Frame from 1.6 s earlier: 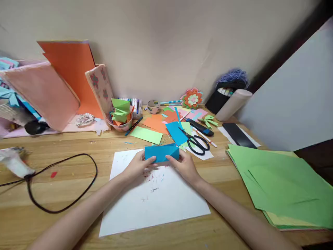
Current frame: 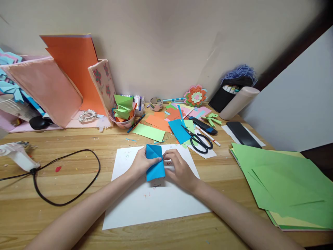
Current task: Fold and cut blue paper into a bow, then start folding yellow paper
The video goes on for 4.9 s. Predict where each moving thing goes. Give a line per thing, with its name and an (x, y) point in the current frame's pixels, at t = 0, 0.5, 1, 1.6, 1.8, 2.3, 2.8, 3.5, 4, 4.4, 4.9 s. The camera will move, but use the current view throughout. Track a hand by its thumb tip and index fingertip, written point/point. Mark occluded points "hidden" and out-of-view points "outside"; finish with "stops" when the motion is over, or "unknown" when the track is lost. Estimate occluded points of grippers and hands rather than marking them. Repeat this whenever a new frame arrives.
creased blue paper square: (155, 163) (156, 163) (156, 165) (160, 155) (160, 155) (163, 160) (166, 166) (163, 159) (162, 162) (163, 158) (165, 165)
left hand: (162, 157)/(156, 152) (154, 146)/(159, 151) (158, 148)/(162, 153) (156, 148)/(164, 154) (165, 159)/(167, 156) (170, 164)/(165, 165) (169, 169)/(165, 170) (164, 153)/(163, 160) (169, 164)/(167, 167) (164, 152)/(165, 160) (166, 156)/(163, 165)
right hand: (165, 167)/(163, 161) (161, 168)/(163, 160) (162, 168)/(162, 162) (168, 157)/(169, 159) (167, 157)/(172, 159) (167, 156)/(170, 161) (168, 153)/(173, 161) (169, 154)/(177, 166) (166, 158)/(164, 149) (168, 156)/(166, 145) (169, 155)/(167, 152)

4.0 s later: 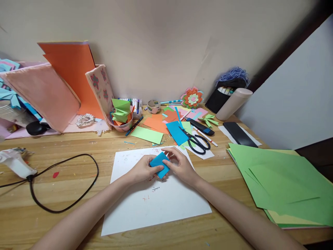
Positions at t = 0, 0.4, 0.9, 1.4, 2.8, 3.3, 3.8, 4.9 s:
creased blue paper square: (160, 164) (161, 161) (163, 167) (164, 174) (164, 176) (163, 173) (165, 182) (161, 178)
left hand: (167, 166)/(166, 169) (162, 154)/(163, 162) (164, 159)/(161, 167) (164, 162)/(158, 173) (161, 167)/(153, 175) (164, 164)/(163, 168) (166, 169)/(161, 174) (167, 171)/(164, 174)
right hand: (165, 160)/(162, 151) (167, 158)/(164, 147) (167, 157)/(165, 154) (165, 161)/(164, 162) (163, 164)/(163, 165) (166, 162)/(167, 165) (165, 168)/(173, 174) (166, 168)/(176, 172)

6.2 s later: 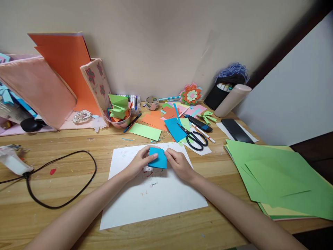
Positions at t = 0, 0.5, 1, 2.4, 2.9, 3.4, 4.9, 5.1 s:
creased blue paper square: (158, 158) (160, 155) (155, 158) (162, 155) (156, 167) (160, 165) (157, 153) (157, 151)
left hand: (158, 155)/(160, 149) (159, 158)/(161, 145) (154, 157)/(151, 154) (154, 153)/(149, 154) (157, 162)/(158, 153) (157, 165)/(161, 156) (155, 146)/(154, 148) (157, 149)/(156, 149)
right hand: (165, 153)/(171, 161) (167, 150)/(171, 159) (161, 162)/(161, 153) (168, 148)/(169, 153) (162, 169)/(159, 158) (167, 162)/(158, 152) (165, 157)/(162, 145) (164, 158)/(162, 146)

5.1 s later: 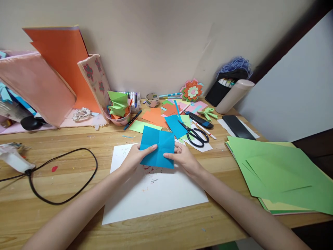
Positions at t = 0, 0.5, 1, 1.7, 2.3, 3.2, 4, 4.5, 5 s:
creased blue paper square: (158, 148) (157, 153) (159, 157) (160, 157) (160, 157) (155, 147) (154, 147) (155, 149) (153, 155)
left hand: (158, 145)/(157, 146) (160, 148)/(162, 144) (164, 157)/(166, 152) (168, 157)/(166, 148) (168, 158)/(166, 148) (160, 147)/(160, 143) (155, 145)/(158, 143) (157, 147)/(159, 145) (156, 147)/(156, 150)
right hand: (165, 155)/(162, 143) (164, 156)/(163, 145) (164, 160)/(161, 153) (165, 158)/(164, 153) (165, 157)/(165, 152) (160, 160)/(166, 152) (160, 158)/(165, 159) (161, 159)/(166, 159) (163, 158)/(165, 149)

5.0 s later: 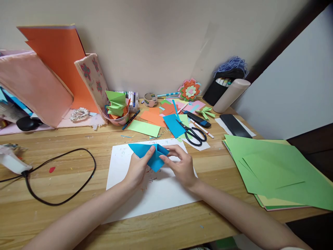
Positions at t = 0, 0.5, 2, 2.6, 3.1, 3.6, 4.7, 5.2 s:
creased blue paper square: (151, 154) (150, 155) (155, 159) (159, 158) (154, 149) (158, 153) (163, 149) (160, 153)
left hand: (154, 147)/(154, 149) (155, 148)/(156, 149) (163, 155)/(162, 146) (164, 156)/(163, 149) (153, 145)/(147, 135) (163, 155)/(162, 149) (162, 154)/(156, 138) (158, 145)/(156, 143)
right hand: (161, 157)/(163, 148) (164, 156)/(166, 156) (167, 159)/(164, 149) (169, 159)/(169, 154) (166, 157)/(169, 152) (161, 161)/(159, 146) (174, 146)/(168, 140) (167, 156)/(165, 148)

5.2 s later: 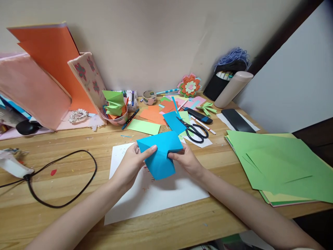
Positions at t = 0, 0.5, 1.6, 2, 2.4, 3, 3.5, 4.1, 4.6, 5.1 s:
creased blue paper square: (161, 153) (163, 159) (159, 162) (163, 153) (168, 157) (167, 159) (169, 163) stops
left hand: (157, 145)/(156, 143) (164, 156)/(166, 160) (164, 157)/(165, 151) (165, 154)/(155, 127) (166, 161)/(168, 145) (162, 158)/(167, 148) (168, 160)/(170, 147) (170, 180)/(170, 141) (172, 185)/(167, 139) (171, 177)/(167, 141)
right hand: (168, 155)/(165, 147) (167, 162)/(162, 156) (163, 164)/(158, 147) (164, 158)/(161, 143) (165, 159)/(161, 148) (164, 155)/(160, 153) (170, 147)/(166, 147) (172, 148)/(163, 144) (172, 146)/(166, 141) (172, 145)/(167, 141)

